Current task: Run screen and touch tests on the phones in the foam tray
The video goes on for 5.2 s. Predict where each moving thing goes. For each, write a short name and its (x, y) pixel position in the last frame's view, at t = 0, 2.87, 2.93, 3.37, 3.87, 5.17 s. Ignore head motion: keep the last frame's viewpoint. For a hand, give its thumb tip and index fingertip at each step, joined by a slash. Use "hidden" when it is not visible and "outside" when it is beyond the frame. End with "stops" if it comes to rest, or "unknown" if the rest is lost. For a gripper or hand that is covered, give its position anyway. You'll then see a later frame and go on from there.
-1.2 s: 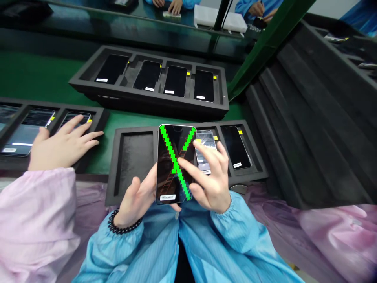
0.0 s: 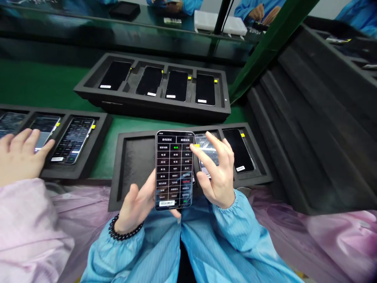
black-framed smartphone: (175, 170) hidden (182, 177) (186, 185) (183, 186) (191, 181)
clear screen film with yellow tab: (175, 170) (181, 177) (182, 177) (185, 187) (179, 185) (187, 181)
right hand: (201, 172)/(193, 146) (203, 155)/(202, 158) (203, 154)/(204, 163) (198, 195)/(198, 195) (200, 210)/(198, 202) (187, 156)/(191, 167)

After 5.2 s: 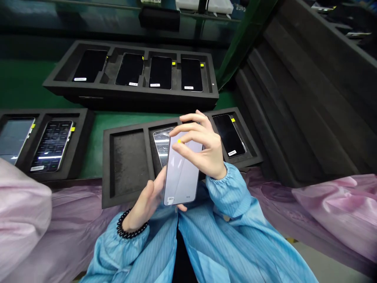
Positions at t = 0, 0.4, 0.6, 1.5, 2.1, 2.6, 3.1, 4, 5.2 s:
black-framed smartphone: (183, 169) (181, 169) (181, 171) (177, 169) (174, 168) (174, 169) (171, 161) stops
clear screen film with yellow tab: (176, 168) (140, 151) (141, 149) (158, 163) (170, 167) (154, 196) (171, 161) stops
left hand: (150, 174)/(173, 159) (136, 166)/(178, 155) (139, 164)/(180, 155) (137, 168)/(172, 158) (111, 178)/(174, 163) (150, 173)/(168, 166) (133, 173)/(167, 154) (160, 194)/(163, 151) (164, 191)/(160, 152)
right hand: (172, 142)/(179, 154) (194, 129)/(170, 125) (192, 127)/(168, 122) (195, 122)/(180, 148) (189, 153)/(182, 154) (149, 261)/(174, 249) unknown

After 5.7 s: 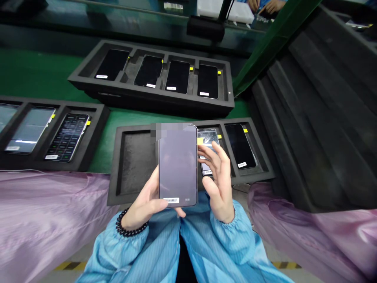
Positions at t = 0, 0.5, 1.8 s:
left hand: (170, 197)/(169, 157) (148, 177)/(169, 157) (150, 186)/(171, 160)
right hand: (202, 176)/(213, 143) (185, 220)/(169, 197) (199, 188)/(211, 147)

